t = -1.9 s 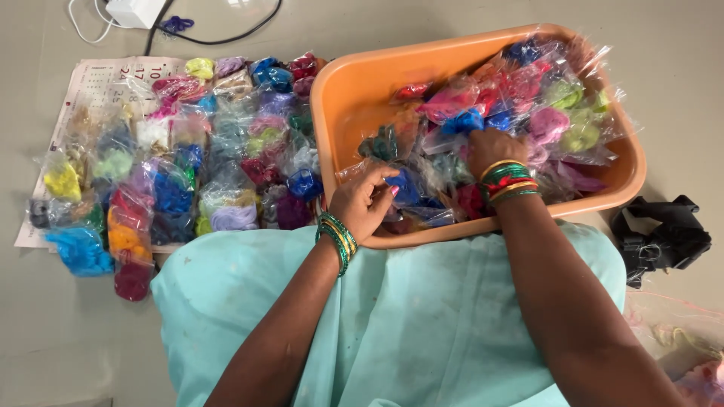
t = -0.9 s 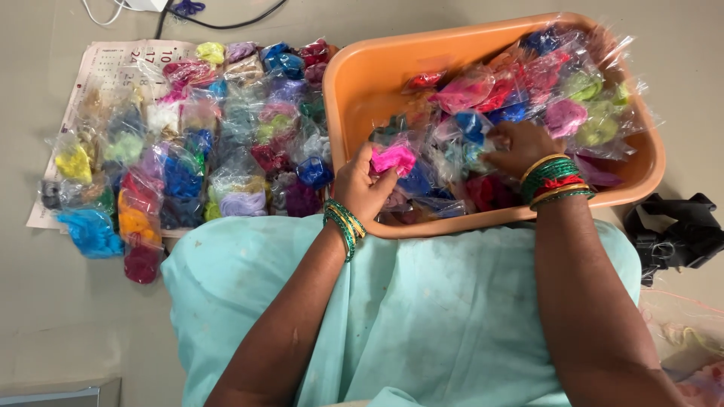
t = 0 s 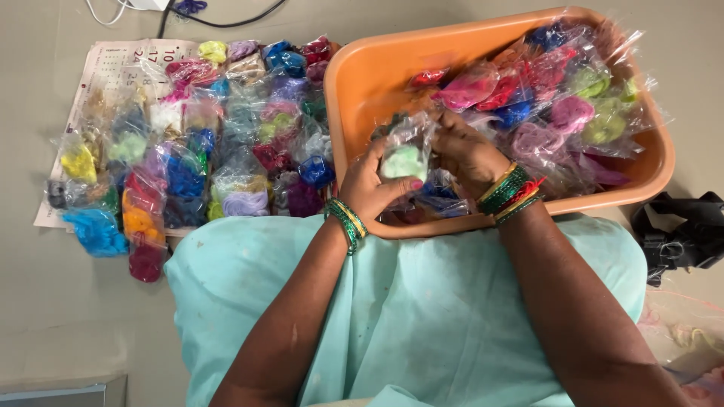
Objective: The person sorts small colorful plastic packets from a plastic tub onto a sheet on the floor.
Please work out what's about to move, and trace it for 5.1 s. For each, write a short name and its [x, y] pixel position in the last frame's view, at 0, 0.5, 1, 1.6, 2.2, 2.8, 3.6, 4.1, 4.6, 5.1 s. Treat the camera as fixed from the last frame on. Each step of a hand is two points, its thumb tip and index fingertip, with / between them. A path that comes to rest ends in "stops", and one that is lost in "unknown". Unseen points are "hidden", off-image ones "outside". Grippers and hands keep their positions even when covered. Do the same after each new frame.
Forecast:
mint green thread packet: [404, 161] [404, 164] [408, 170] [241, 81] [176, 77] [178, 57] stops
pale teal thread packet: hidden hidden hidden [450, 161] [450, 161] [450, 161] [450, 161] [450, 161] [450, 161] [462, 171]
left hand: [419, 181]/[402, 143] [411, 175]/[391, 157] [412, 177]/[403, 153] [221, 67]/[214, 58] [176, 102]/[172, 79] [326, 182]/[332, 158] [416, 204]/[420, 179] [417, 203]/[421, 179] [420, 205]/[424, 181] [429, 204]/[408, 148]
right hand: [425, 144]/[419, 133] [438, 132]/[439, 120] [448, 162]/[456, 150] [472, 126]/[466, 117] [506, 114]/[504, 110] [496, 159]/[511, 164] [473, 170]/[489, 167] [495, 157]/[503, 148] [463, 177]/[451, 140] [493, 163]/[481, 147]

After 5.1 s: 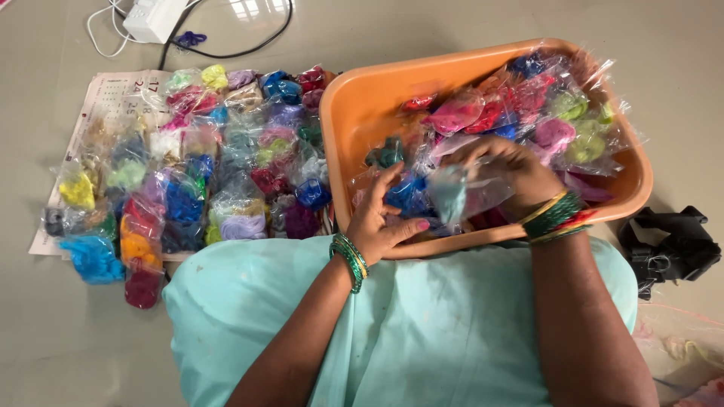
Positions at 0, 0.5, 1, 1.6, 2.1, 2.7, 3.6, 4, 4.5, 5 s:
pale teal thread packet: [452, 190] [402, 206] [408, 235] [197, 114] [141, 109] [148, 105] stops
white thread packet: hidden hidden hidden [435, 184] [435, 184] [435, 184] [435, 171] [440, 183] [491, 167] [432, 226]
left hand: [422, 221]/[401, 168] [420, 217]/[408, 189] [391, 216]/[401, 205] [164, 110]/[161, 103] [124, 120]/[124, 121] [311, 189]/[321, 158] [419, 192]/[416, 154] [456, 207]/[415, 145] [417, 207]/[408, 147] [412, 197]/[415, 187]
right hand: [481, 183]/[469, 167] [427, 200]/[422, 181] [423, 212]/[413, 215] [432, 163]/[426, 155] [453, 156]/[449, 150] [444, 187]/[441, 174] [460, 176]/[450, 160] [451, 177]/[452, 158] [507, 137]/[507, 128] [441, 187]/[437, 182]

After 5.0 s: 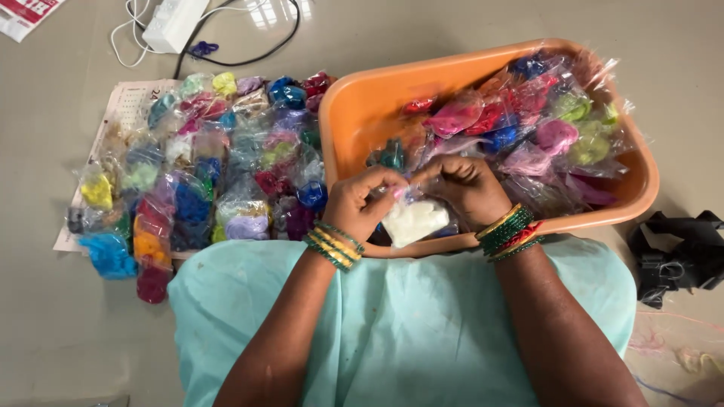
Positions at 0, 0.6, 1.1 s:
white thread packet: [414, 220] [257, 143] [103, 89]
left hand: [396, 193]/[399, 183] [221, 149]/[230, 138] [79, 90]/[79, 95]
right hand: [426, 183]/[421, 178] [395, 190]/[383, 167] [423, 185]/[412, 171]

